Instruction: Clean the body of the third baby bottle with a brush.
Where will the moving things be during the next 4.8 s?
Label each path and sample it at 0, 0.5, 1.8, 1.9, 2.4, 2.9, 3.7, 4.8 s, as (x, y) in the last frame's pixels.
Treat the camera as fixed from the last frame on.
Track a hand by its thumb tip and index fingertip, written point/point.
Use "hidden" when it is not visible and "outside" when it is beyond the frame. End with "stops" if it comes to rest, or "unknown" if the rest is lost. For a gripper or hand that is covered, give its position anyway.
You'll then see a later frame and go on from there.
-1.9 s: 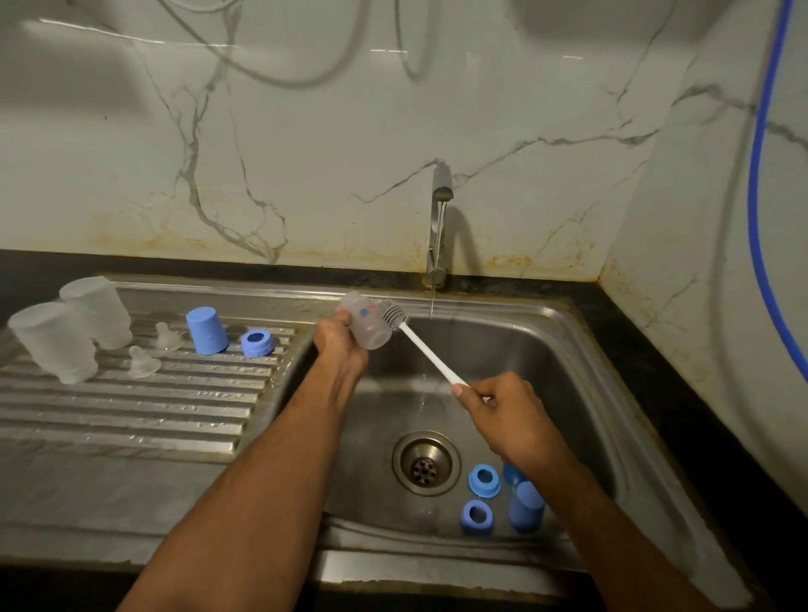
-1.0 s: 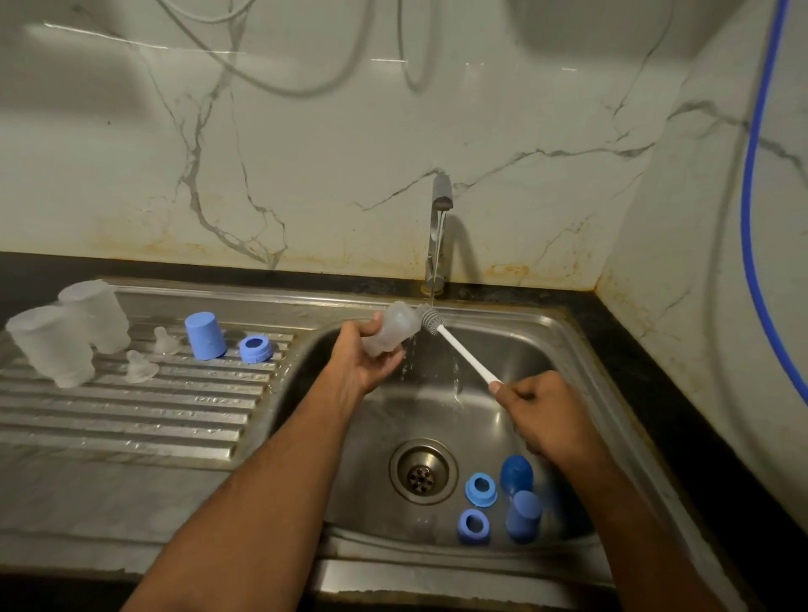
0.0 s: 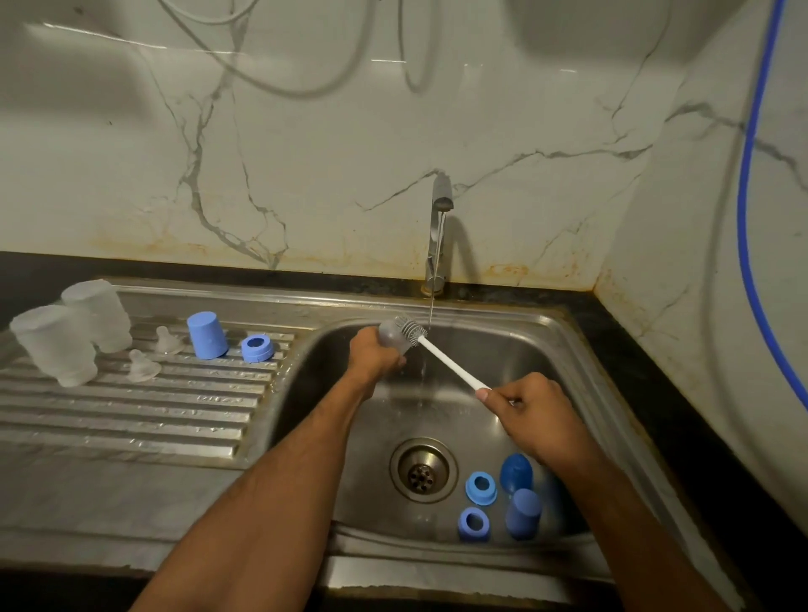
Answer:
white bottle brush with grey bristles: (452, 365) (456, 356) (457, 358) (453, 363) (493, 363) (499, 345) (490, 342) (492, 344)
clear plastic baby bottle: (395, 336) (400, 328) (416, 342) (411, 342) (414, 346) (428, 337) (419, 351) (421, 365)
left hand: (402, 363)/(390, 338) (406, 355)/(392, 331) (421, 367)/(410, 345) (418, 367)/(409, 347) (431, 367)/(406, 344) (446, 354)/(416, 332) (422, 359)/(415, 336) (436, 372)/(418, 349)
right hand: (482, 386)/(496, 418) (486, 379)/(498, 410) (481, 382)/(492, 413) (479, 387)/(494, 419) (515, 386)/(523, 416) (518, 368)/(523, 397) (512, 366)/(521, 398) (512, 366)/(521, 398)

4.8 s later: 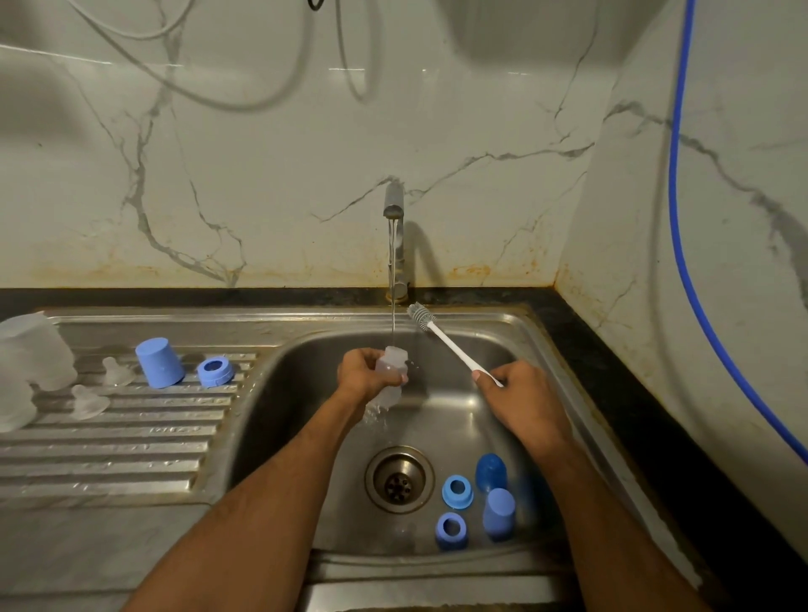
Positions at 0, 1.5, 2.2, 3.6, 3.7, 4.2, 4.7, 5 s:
white bottle brush with grey bristles: (456, 348) (452, 347) (451, 350) (441, 415) (438, 413) (373, 394) (271, 400) (262, 390)
clear plastic baby bottle: (390, 375) (387, 365) (395, 375) (382, 384) (377, 389) (299, 352) (161, 376) (157, 367)
left hand: (406, 381)/(386, 358) (401, 380)/(380, 354) (406, 381)/(385, 356) (389, 382)/(349, 350) (379, 382)/(344, 346) (305, 359)/(261, 325) (143, 403)/(99, 368) (134, 390)/(95, 353)
right hand: (477, 369)/(488, 400) (474, 370)/(485, 401) (475, 371)/(485, 400) (470, 430)/(492, 454) (466, 427)/(489, 449) (402, 420)/(422, 455) (299, 431)/(317, 468) (288, 421)/(308, 460)

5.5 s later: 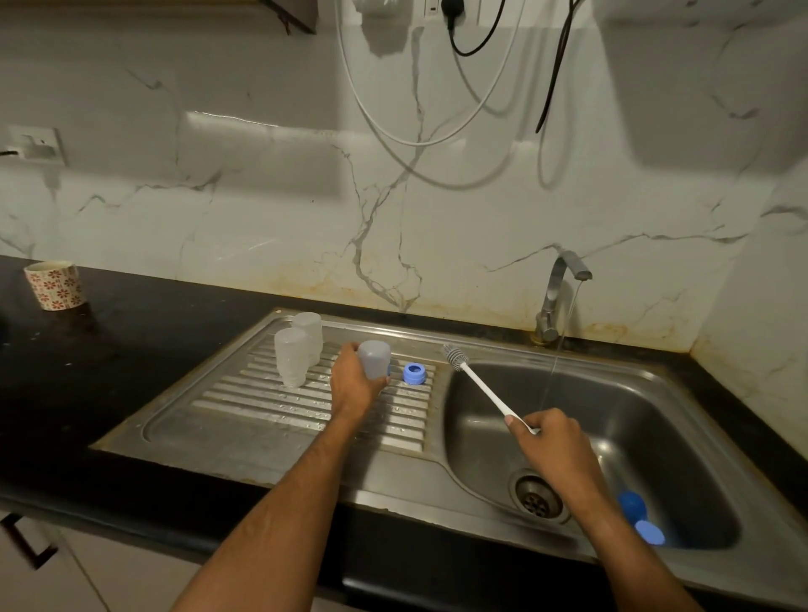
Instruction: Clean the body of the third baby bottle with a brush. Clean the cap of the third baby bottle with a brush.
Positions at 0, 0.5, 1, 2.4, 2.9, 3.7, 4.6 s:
white bottle brush with grey bristles: (487, 390) (492, 395) (493, 393) (658, 410) (659, 408) (637, 423) (610, 403)
dark blue translucent bottle cap: (631, 507) (631, 507) (631, 507) (631, 507) (631, 507) (566, 428) (526, 374)
left hand: (390, 380)/(362, 350) (395, 380)/(365, 352) (396, 378)/(362, 349) (587, 445)/(584, 405) (624, 510)/(631, 480) (571, 443)/(560, 419) (521, 372)/(517, 371)
right hand: (510, 414)/(517, 440) (514, 418)/(516, 437) (513, 417)/(517, 438) (685, 437)/(692, 459) (682, 428)/(688, 447) (667, 445)/(675, 460) (636, 424)/(643, 447)

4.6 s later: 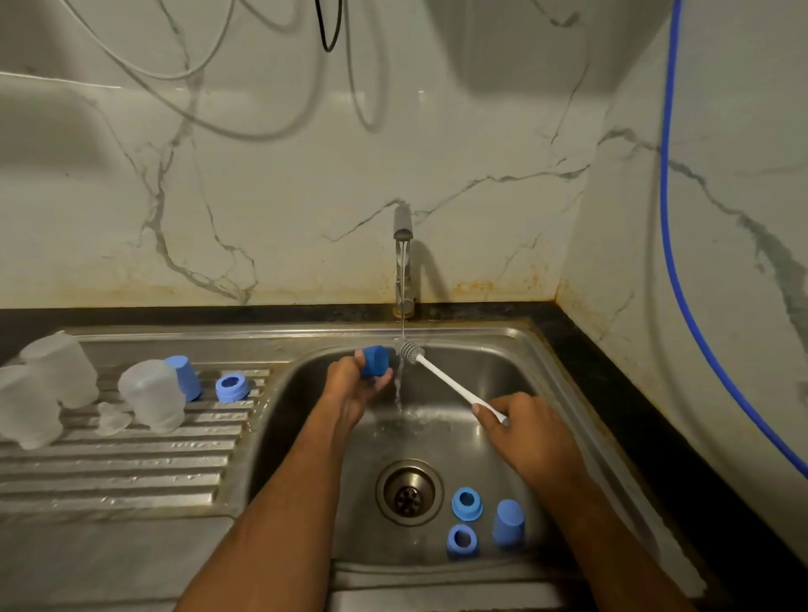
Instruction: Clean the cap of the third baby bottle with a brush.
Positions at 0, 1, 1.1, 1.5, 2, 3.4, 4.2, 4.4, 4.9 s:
white bottle brush with grey bristles: (451, 382) (409, 395) (415, 396) (408, 388) (410, 392) (431, 397) (417, 400) (443, 387) (415, 378)
dark blue translucent bottle cap: (374, 361) (366, 372) (371, 369) (369, 364) (371, 366) (358, 372) (364, 373) (350, 371) (382, 365)
left hand: (368, 360)/(369, 358) (363, 359)/(368, 362) (367, 359)/(368, 362) (362, 350)/(369, 357) (367, 349)/(373, 356) (355, 352)/(351, 357) (360, 358)/(364, 362) (351, 351)/(344, 361) (371, 355)/(382, 357)
right hand: (476, 402)/(488, 426) (435, 408)/(446, 431) (440, 409)/(451, 434) (436, 404)/(448, 425) (440, 409)/(447, 429) (461, 414)/(470, 438) (444, 414)/(454, 440) (472, 404)/(479, 423) (441, 398)/(446, 426)

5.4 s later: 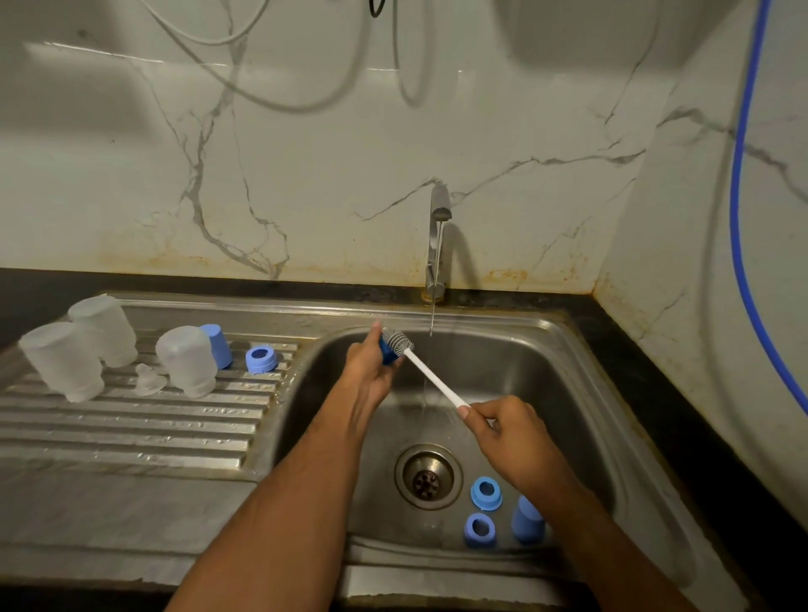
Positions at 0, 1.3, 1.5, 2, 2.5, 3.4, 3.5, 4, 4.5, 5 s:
white bottle brush with grey bristles: (436, 380) (439, 368) (433, 372) (434, 379) (445, 366) (444, 362) (439, 370) (468, 373) (458, 374) (485, 364)
dark blue translucent bottle cap: (388, 350) (403, 352) (393, 351) (381, 347) (405, 349) (404, 341) (390, 342) (403, 357) (410, 359) (417, 359)
left hand: (384, 325)/(390, 334) (392, 330)/(396, 342) (386, 329)/(386, 340) (375, 329)/(380, 338) (398, 332)/(399, 340) (395, 326)/(400, 335) (381, 325)/(387, 334) (407, 363)/(405, 350) (411, 374)/(407, 348) (424, 374)/(413, 351)
right hand: (464, 403)/(467, 431) (463, 393)/(466, 421) (458, 398)/(463, 427) (462, 402)/(466, 428) (468, 392)/(472, 422) (467, 390)/(470, 421) (467, 399)/(473, 430) (495, 397)/(505, 433) (485, 397)/(494, 426) (511, 390)/(516, 417)

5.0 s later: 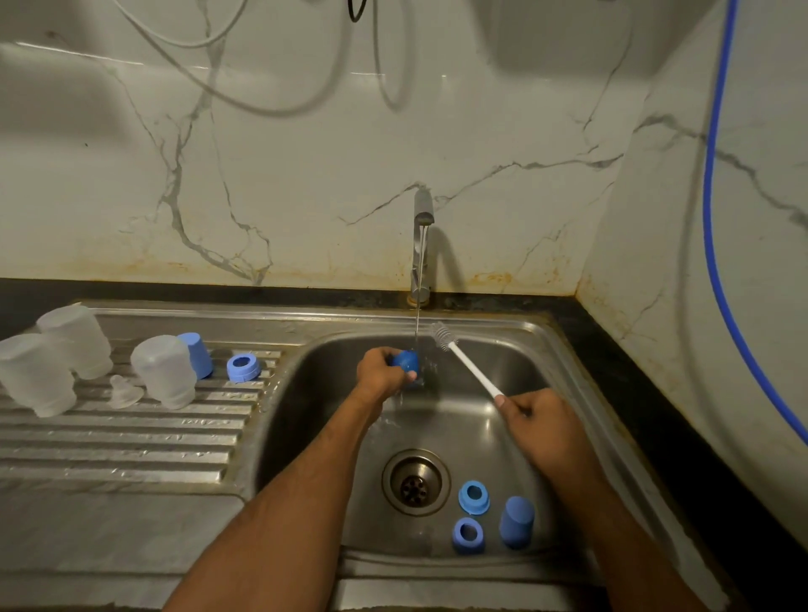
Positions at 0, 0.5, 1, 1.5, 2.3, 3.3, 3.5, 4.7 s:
white bottle brush with grey bristles: (473, 368) (478, 368) (476, 366) (476, 367) (476, 367) (414, 403) (380, 406) (336, 411)
dark blue translucent bottle cap: (405, 365) (411, 356) (408, 369) (407, 354) (413, 360) (323, 357) (265, 375) (221, 384)
left hand: (412, 379)/(402, 357) (426, 371)/(408, 345) (413, 371)/(398, 358) (419, 371)/(401, 347) (427, 374)/(407, 351) (352, 365)/(322, 340) (290, 391)/(268, 353) (237, 398)/(222, 367)
right hand: (499, 395)/(505, 422) (504, 390)/(507, 418) (500, 389)/(505, 421) (499, 390)/(503, 420) (500, 391)/(506, 423) (443, 421)/(451, 448) (406, 427)/(419, 447) (361, 433)/(375, 456)

